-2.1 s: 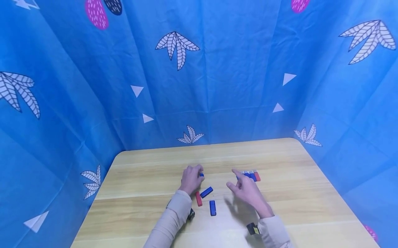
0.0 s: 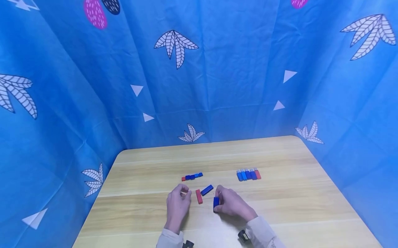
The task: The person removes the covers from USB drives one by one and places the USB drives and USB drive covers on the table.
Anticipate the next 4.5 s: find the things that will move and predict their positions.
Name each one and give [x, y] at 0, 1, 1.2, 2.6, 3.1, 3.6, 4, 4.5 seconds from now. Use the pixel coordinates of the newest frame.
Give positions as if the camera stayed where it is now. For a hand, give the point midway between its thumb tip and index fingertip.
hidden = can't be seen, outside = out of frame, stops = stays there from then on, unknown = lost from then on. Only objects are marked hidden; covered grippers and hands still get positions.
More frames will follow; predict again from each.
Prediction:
dark blue USB drive: [216, 205] [217, 181] [215, 181] [211, 189] [210, 189] [236, 182] [241, 166] [234, 171]
dark blue USB cap: [216, 199] [217, 174] [217, 174] [207, 186] [206, 190] [198, 185] [191, 182] [184, 179]
left hand: [187, 192] [193, 190] [196, 188] [207, 187] [204, 190] unknown
right hand: [213, 206] [214, 178] [213, 177] [207, 196] [209, 201] [233, 190] [239, 171] [233, 178]

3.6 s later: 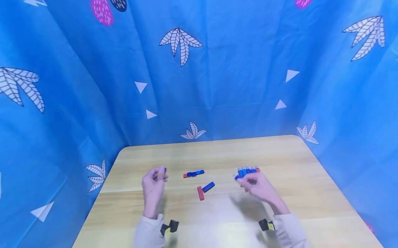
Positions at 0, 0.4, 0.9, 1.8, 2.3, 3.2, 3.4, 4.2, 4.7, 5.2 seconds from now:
dark blue USB drive: [238, 178] [243, 163] [236, 169] [234, 173] stops
dark blue USB cap: [201, 181] [194, 178] [187, 175] [189, 179] [192, 177] hidden hidden [209, 172] stops
right hand: [236, 186] [241, 168] [234, 175] [231, 175] [233, 171] [235, 169] [236, 169] [235, 172] [224, 183] [222, 186]

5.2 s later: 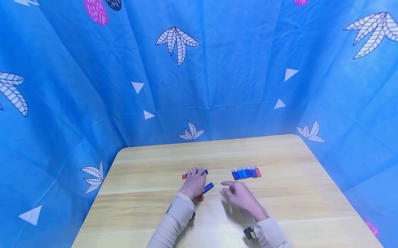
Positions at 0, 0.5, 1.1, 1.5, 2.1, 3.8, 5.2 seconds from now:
dark blue USB drive: [209, 187] [209, 187] [209, 191] [209, 182] [211, 176] [225, 187] [231, 177]
dark blue USB cap: [204, 190] [204, 190] [204, 191] [206, 180] [206, 173] hidden [189, 182]
left hand: [202, 182] [199, 179] [193, 182] [196, 178] [200, 172] [158, 168] [189, 182]
right hand: [220, 188] [212, 186] [207, 193] [208, 188] [209, 182] [223, 194] [227, 182]

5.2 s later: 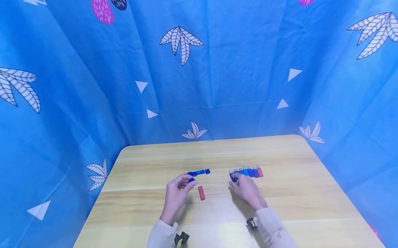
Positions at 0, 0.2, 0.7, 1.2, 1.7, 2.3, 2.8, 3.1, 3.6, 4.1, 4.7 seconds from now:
dark blue USB cap: [192, 180] [192, 176] [190, 170] [209, 166] [213, 169] [213, 168] [210, 171] stops
left hand: [192, 180] [193, 179] [191, 170] [208, 166] [212, 168] [212, 170] [209, 174] [201, 165] [184, 178] [185, 182] [189, 180]
right hand: [229, 181] [229, 181] [230, 177] [235, 181] [235, 186] [234, 183] [229, 181] [221, 185] [200, 194] stops

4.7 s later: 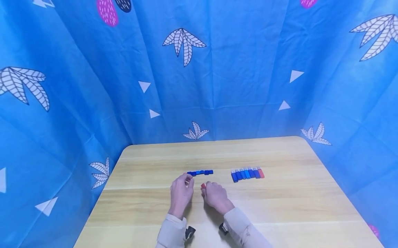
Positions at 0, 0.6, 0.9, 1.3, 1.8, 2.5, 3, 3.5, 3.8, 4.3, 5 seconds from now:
red USB drive: [204, 190] [212, 171] [212, 174] [211, 178] [214, 181] [230, 174] stops
red USB cap: [203, 185] [209, 166] [209, 171] [210, 174] [211, 178] [203, 174] [198, 171] [203, 170] [207, 170] [217, 166] [218, 171]
left hand: [190, 180] [201, 169] [208, 169] [208, 174] [210, 177] [185, 162] [195, 169] [203, 171] [207, 172] [216, 168] [218, 174]
right hand: [202, 193] [209, 176] [209, 179] [208, 185] [213, 190] [229, 181] [228, 184] [229, 183] [230, 182] [230, 181] [228, 184]

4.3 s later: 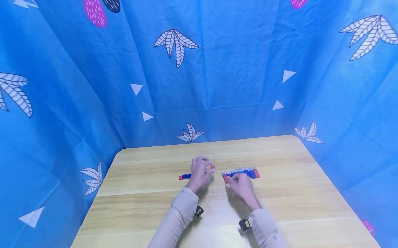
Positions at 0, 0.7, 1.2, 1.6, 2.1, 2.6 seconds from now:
left hand: [212, 169] [214, 176] [213, 176] [212, 177] [219, 174] [230, 179]
right hand: [226, 182] [224, 186] [222, 184] [220, 183] [243, 176] [251, 175]

